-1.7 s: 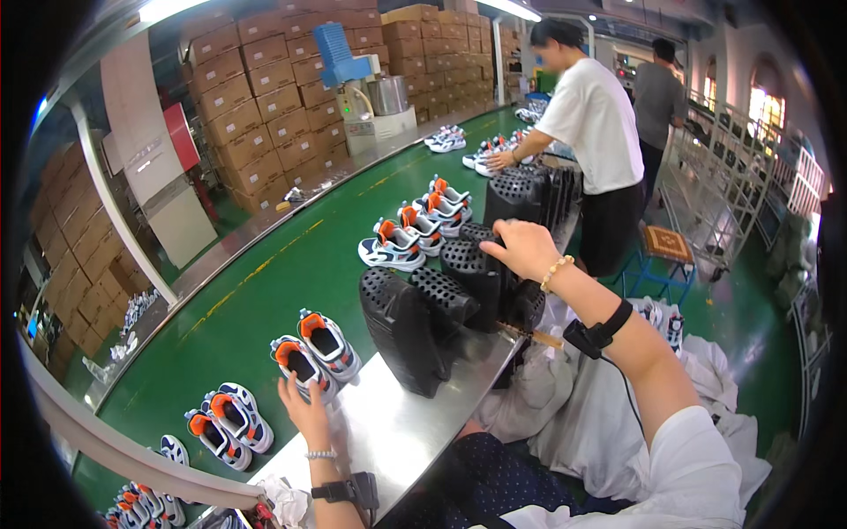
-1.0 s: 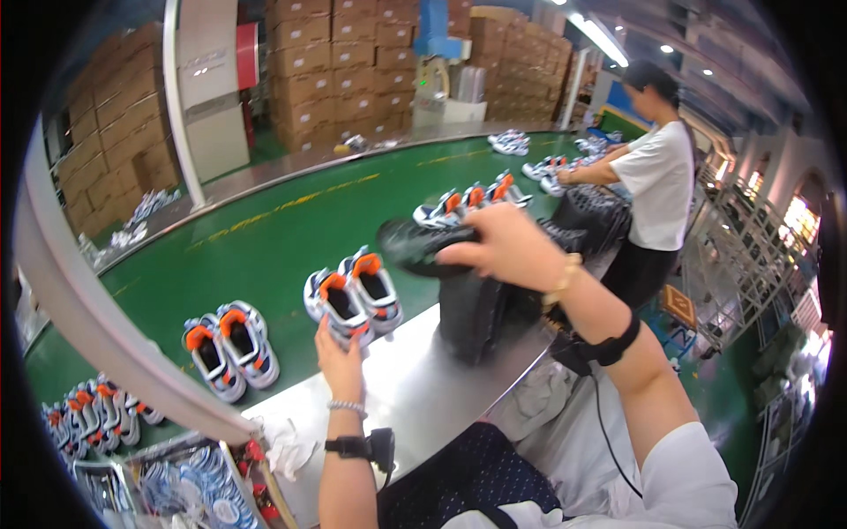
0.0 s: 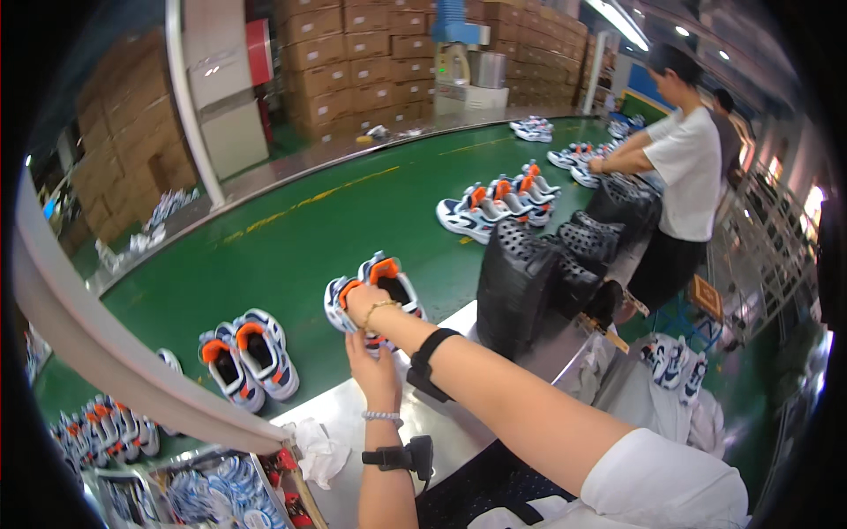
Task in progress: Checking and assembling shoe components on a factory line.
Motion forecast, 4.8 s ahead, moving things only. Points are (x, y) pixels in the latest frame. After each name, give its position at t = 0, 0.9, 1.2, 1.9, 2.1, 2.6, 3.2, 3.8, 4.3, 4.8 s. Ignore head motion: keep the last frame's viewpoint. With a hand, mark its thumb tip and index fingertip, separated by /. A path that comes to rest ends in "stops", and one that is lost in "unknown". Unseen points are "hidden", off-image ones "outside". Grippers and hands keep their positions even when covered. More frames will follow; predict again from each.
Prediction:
white and navy sneaker with orange tongue: (349, 309) (320, 322) (320, 322) (320, 322) (320, 322) (320, 322) (320, 322) (320, 322) (276, 334) (244, 356)
white and navy sneaker with orange tongue: (392, 284) (375, 298) (367, 299) (364, 302) (363, 305) (358, 304) (356, 305) (340, 311) (317, 319) (280, 335)
black perforated shoe insert: hidden (610, 228) (592, 228) (600, 178) (441, 261) (358, 298) hidden hidden hidden hidden
left hand: (381, 345)/(366, 330) (414, 313)/(384, 306) (420, 318)/(385, 321) (401, 327)/(383, 310) (389, 340)/(370, 317) (386, 342)/(368, 324) (383, 340)/(366, 326) (374, 344)/(352, 330) (346, 346)/(329, 330) (446, 264)/(442, 240)
right hand: (352, 310)/(355, 306) (623, 214)/(624, 205) (608, 226)/(609, 217) (616, 201)/(618, 188) (464, 277)/(483, 259) (365, 313)/(370, 305) (360, 302)/(362, 301) (342, 303)/(346, 306) (459, 404)/(462, 407) (524, 382)/(522, 383)

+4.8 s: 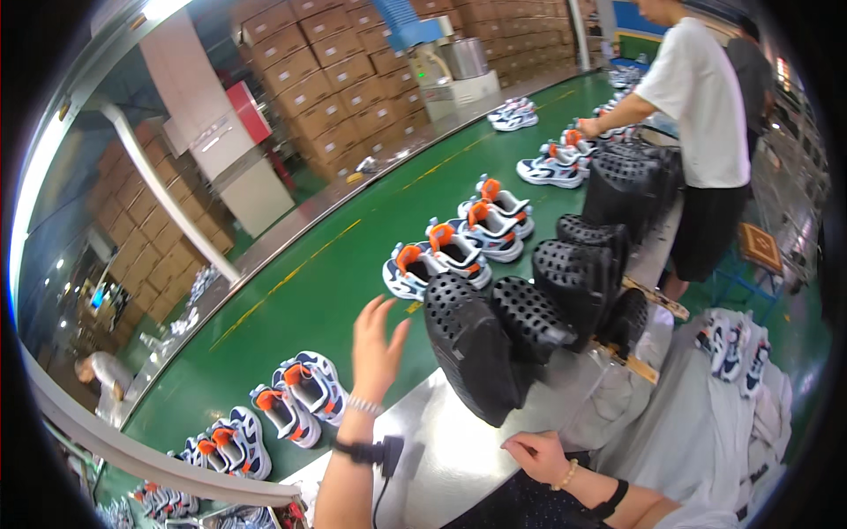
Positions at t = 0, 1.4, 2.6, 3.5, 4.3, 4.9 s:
white and navy sneaker with orange tongue: (414, 274) (380, 342) (361, 368) (359, 367) (345, 369) (342, 373)
white and navy sneaker with orange tongue: (455, 254) (411, 318) (390, 337) stops
black perforated shoe insert: hidden hidden (572, 286) (572, 258) hidden hidden
left hand: (399, 328)/(389, 302) (384, 334)/(379, 332) (372, 361)/(365, 364) (381, 390)/(363, 381) (376, 400)/(341, 388) (373, 403)/(351, 391)
right hand: (505, 448)/(505, 447) (502, 445)/(503, 448) (510, 442)/(510, 435) (584, 266)/(613, 243) (345, 368)/(352, 365) (343, 373)/(347, 370)

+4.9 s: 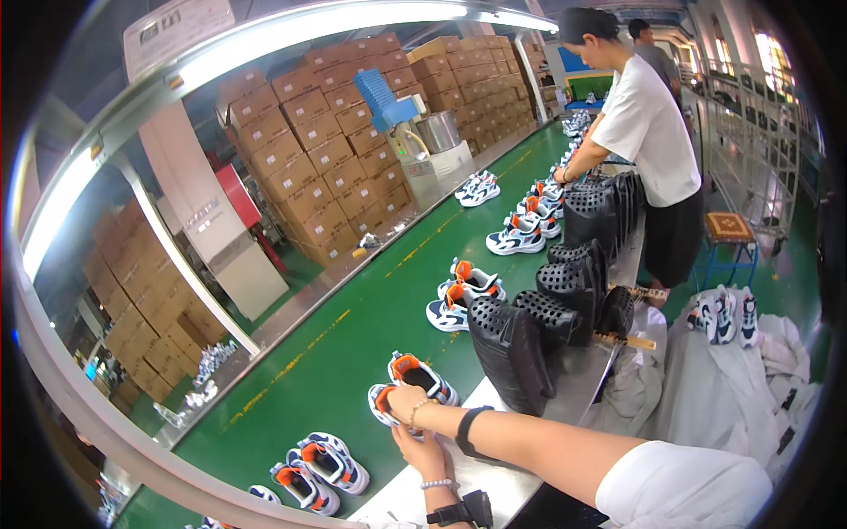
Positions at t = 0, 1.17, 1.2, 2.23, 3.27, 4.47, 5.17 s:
white and navy sneaker with orange tongue: (392, 407) (371, 422) (371, 422) (371, 422) (371, 422) (351, 438) (331, 433)
white and navy sneaker with orange tongue: (423, 380) (407, 396) (407, 395) (410, 397) (396, 398) (383, 414) (365, 411)
black perforated shoe insert: (574, 255) (576, 254) (576, 253) (405, 393) hidden hidden hidden
left hand: (426, 426)/(405, 419) (444, 416)/(423, 414) (444, 419)/(423, 417) (425, 423)/(411, 412) (411, 423)/(402, 417) (411, 482)/(402, 475) (393, 434)/(353, 425)
right hand: (395, 405)/(396, 404) (582, 260)/(582, 242) (583, 262)/(583, 243) (413, 397)/(419, 381) (394, 401)/(396, 396) (439, 466)/(425, 449) (527, 436)/(526, 438)

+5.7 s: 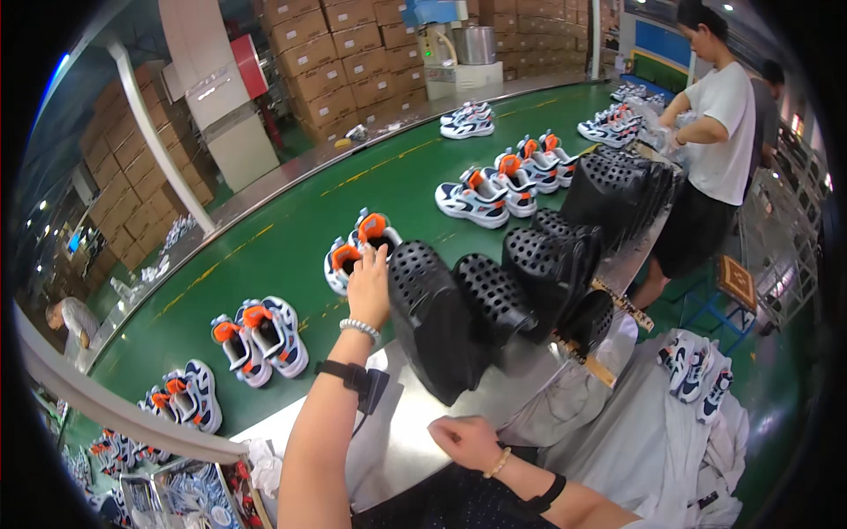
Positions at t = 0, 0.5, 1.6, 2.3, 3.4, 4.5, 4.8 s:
white and navy sneaker with orange tongue: (344, 264) (332, 299) (325, 321) (321, 329) (309, 334) (288, 339) (291, 339)
white and navy sneaker with orange tongue: (379, 239) (361, 271) (348, 293) (349, 306) stops
black perforated shoe insert: hidden (528, 266) (528, 266) (528, 266) (545, 247) (310, 323) hidden
left hand: (381, 274)/(383, 250) (364, 317)/(359, 315) (328, 309)/(323, 305) (314, 343)/(321, 346) (324, 362)/(312, 345) (317, 368)/(295, 354) (319, 373)/(302, 356)
right hand: (431, 433)/(430, 430) (416, 440)/(415, 436) (411, 436)/(419, 436) (409, 432)/(417, 430) (554, 261)/(583, 244) (302, 338)/(312, 333) (294, 339)/(305, 335)

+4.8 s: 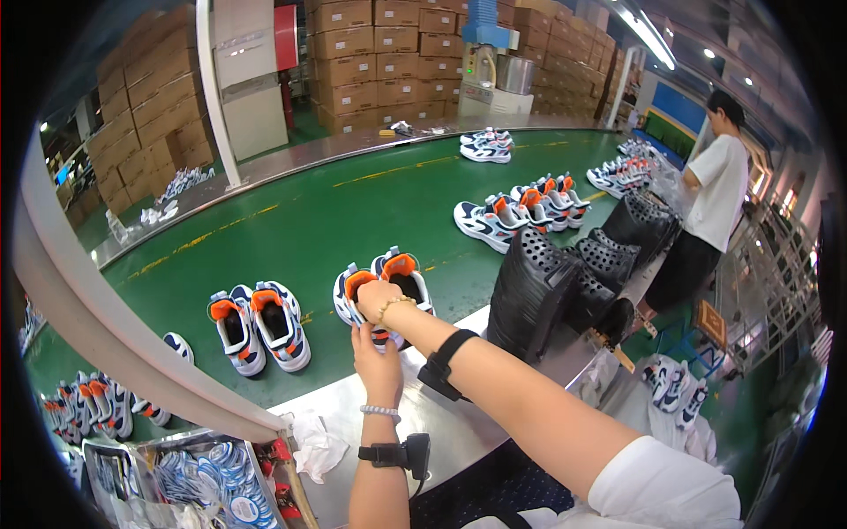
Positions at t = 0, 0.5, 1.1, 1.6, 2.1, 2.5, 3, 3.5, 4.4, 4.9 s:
white and navy sneaker with orange tongue: (361, 304) (372, 302) (349, 310) (349, 310) (349, 310) (349, 310) (349, 310) (349, 310) (311, 317) (259, 329)
white and navy sneaker with orange tongue: (405, 282) (405, 282) (377, 297) (382, 296) (375, 300) (384, 301) (375, 299) (364, 302) (331, 304) (295, 315)
white and navy sneaker with orange tongue: (484, 225) (484, 225) (484, 225) (484, 225) (484, 225) (484, 225) (484, 225) (484, 225) (484, 225) (445, 232)
black perforated shoe insert: hidden hidden hidden (610, 248) (632, 202) (404, 291) hidden hidden hidden hidden
left hand: (387, 342)/(371, 324) (383, 341)/(381, 310) (428, 285)/(390, 299) (435, 341)/(395, 332) (413, 320)/(394, 307) (407, 332)/(389, 313) (404, 333)/(383, 318) (396, 333)/(380, 320) (387, 315)/(374, 294) (495, 247)/(495, 227)
right hand: (357, 306)/(366, 305) (469, 387)/(459, 367) (627, 240)/(630, 225) (623, 266)/(625, 246) (643, 224)/(647, 207) (412, 304)/(422, 291) (380, 300)/(382, 299) (374, 297)/(374, 297) (511, 390)/(503, 395) (522, 387)/(513, 384)

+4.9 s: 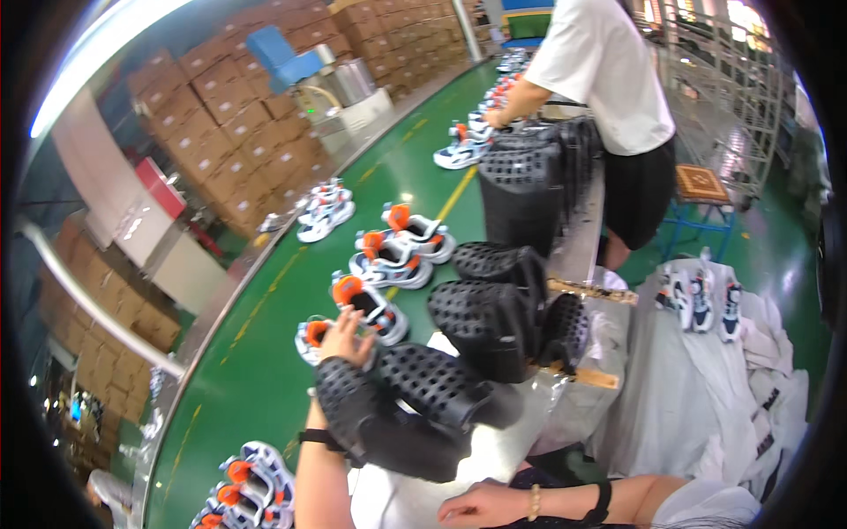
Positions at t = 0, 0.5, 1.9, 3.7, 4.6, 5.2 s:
white and navy sneaker with orange tongue: (324, 341) (297, 387) (308, 427) (282, 475) (289, 451) (272, 474)
white and navy sneaker with orange tongue: (369, 308) (323, 359) (294, 450) stops
left hand: (369, 338)/(357, 314) (311, 405)/(312, 394) (325, 436)/(320, 434) (320, 493)/(287, 481) (318, 484)/(289, 475) (302, 492)/(278, 484)
right hand: (447, 523)/(440, 517) outside outside (253, 526)/(261, 450) (293, 439)/(295, 430) (267, 506)/(258, 488)

